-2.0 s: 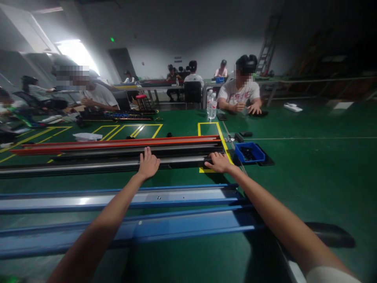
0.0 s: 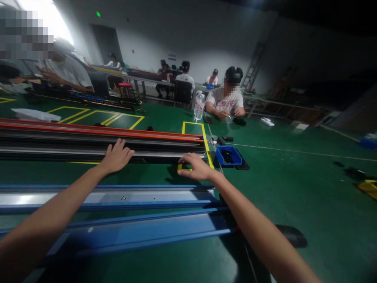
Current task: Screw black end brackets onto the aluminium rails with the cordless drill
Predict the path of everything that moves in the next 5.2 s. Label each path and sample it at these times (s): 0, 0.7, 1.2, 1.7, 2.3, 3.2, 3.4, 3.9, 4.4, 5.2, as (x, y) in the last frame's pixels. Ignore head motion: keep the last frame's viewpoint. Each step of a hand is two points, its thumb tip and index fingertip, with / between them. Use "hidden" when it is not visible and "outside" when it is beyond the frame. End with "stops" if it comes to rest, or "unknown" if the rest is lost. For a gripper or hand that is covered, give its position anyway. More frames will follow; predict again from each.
blue aluminium rail: (106, 197) (97, 191) (76, 185) (88, 178) (87, 175) (92, 174) (95, 173) (88, 171) (85, 171) (89, 171)
blue aluminium rail: (115, 235) (115, 235) (115, 235) (115, 235) (115, 235) (115, 235) (115, 235) (115, 235) (115, 235) (104, 235)
left hand: (131, 152)/(130, 155) (145, 171)/(148, 156) (146, 172)/(148, 170) (149, 168)/(151, 166) (148, 165)/(151, 159) (150, 164)/(152, 155) (150, 163)/(151, 155) (151, 161)/(151, 155) (159, 161)/(157, 158) (199, 252)/(195, 216)
right hand: (178, 174)/(178, 165) (182, 182)/(181, 180) (182, 176)/(181, 175) (183, 172)/(182, 170) (183, 170)/(179, 161) (186, 168)/(187, 154) (184, 166)/(185, 154) (183, 166)/(184, 155) (185, 164)/(187, 157) (187, 163)/(188, 157)

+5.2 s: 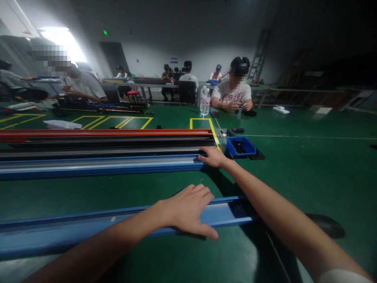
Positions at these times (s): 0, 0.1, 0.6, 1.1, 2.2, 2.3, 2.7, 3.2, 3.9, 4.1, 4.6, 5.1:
blue aluminium rail: (109, 166) (112, 165) (119, 164) (123, 166) (116, 165) stops
blue aluminium rail: (127, 222) (129, 222) (132, 223) (126, 221) (117, 219) (117, 219) (114, 218) stops
left hand: (219, 241)/(212, 206) (214, 238)/(211, 209) (212, 235)/(210, 210) (201, 231)/(203, 205) (181, 227)/(187, 204) (182, 226)/(186, 205) (184, 226)/(187, 204) (184, 226)/(187, 204) (186, 228)/(188, 202) stops

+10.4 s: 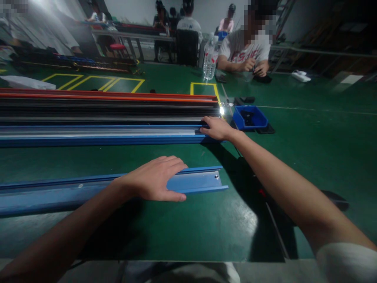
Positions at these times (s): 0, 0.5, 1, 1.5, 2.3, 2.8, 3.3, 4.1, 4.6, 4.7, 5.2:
blue aluminium rail: (112, 190) (112, 190) (112, 190) (112, 190) (112, 190) (119, 189) (125, 186) (131, 188) (111, 179) (104, 180) (82, 182)
left hand: (185, 199)/(188, 172) (185, 198)/(189, 172) (185, 199)/(188, 173) (185, 199)/(188, 175) (185, 198)/(186, 177) (185, 198)/(185, 178) (180, 198)/(185, 180) (208, 195)/(197, 174) (178, 187)/(174, 167) (175, 188)/(172, 167) (192, 142)/(175, 147)
right hand: (200, 129)/(201, 122) (201, 129)/(202, 122) (201, 129)/(201, 122) (201, 129)/(202, 122) (201, 129)/(202, 127) (223, 113)/(220, 113) (310, 212)/(279, 182) (294, 207)/(272, 191) (282, 136)/(273, 135) (272, 120)/(265, 122) (243, 122)/(246, 117)

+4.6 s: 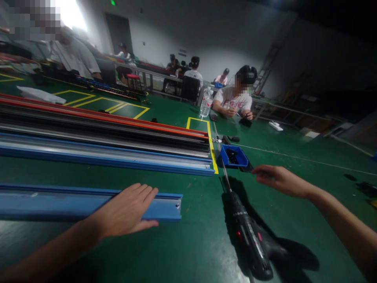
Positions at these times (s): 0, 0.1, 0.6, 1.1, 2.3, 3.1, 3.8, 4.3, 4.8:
blue aluminium rail: (90, 204) (82, 204) (61, 207) (74, 204) (62, 205) (73, 202) (77, 202) (73, 202) (79, 201)
black end bracket: hidden hidden hidden hidden (177, 203) (186, 194) (178, 204) (172, 207) (172, 208)
left hand: (158, 220)/(158, 196) (154, 221)/(156, 196) (180, 175)/(163, 177) (177, 202)/(172, 200) (166, 197)/(155, 194) (164, 199)/(152, 195) (170, 196)/(170, 198) (166, 197)/(167, 201) (168, 198)/(166, 203)
right hand: (256, 178)/(251, 176) (249, 162)/(245, 162) (228, 159)/(231, 154) (233, 157)/(236, 155) (182, 197)/(175, 199) (192, 201)/(184, 194) (178, 203)/(177, 200) (180, 221)/(180, 218) (179, 224)/(181, 217)

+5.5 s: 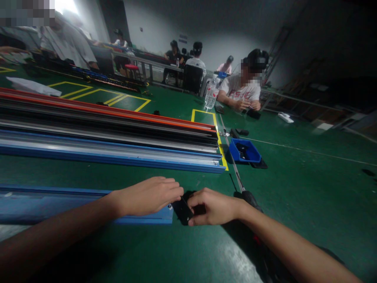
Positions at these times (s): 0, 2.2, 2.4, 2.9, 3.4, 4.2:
left hand: (175, 198)/(173, 204) (167, 194)/(175, 206) stops
right hand: (190, 229)/(195, 223) (253, 156)/(250, 154) (247, 155)/(246, 155) (245, 154)/(242, 156) (246, 157)/(244, 161) (245, 157)/(243, 161)

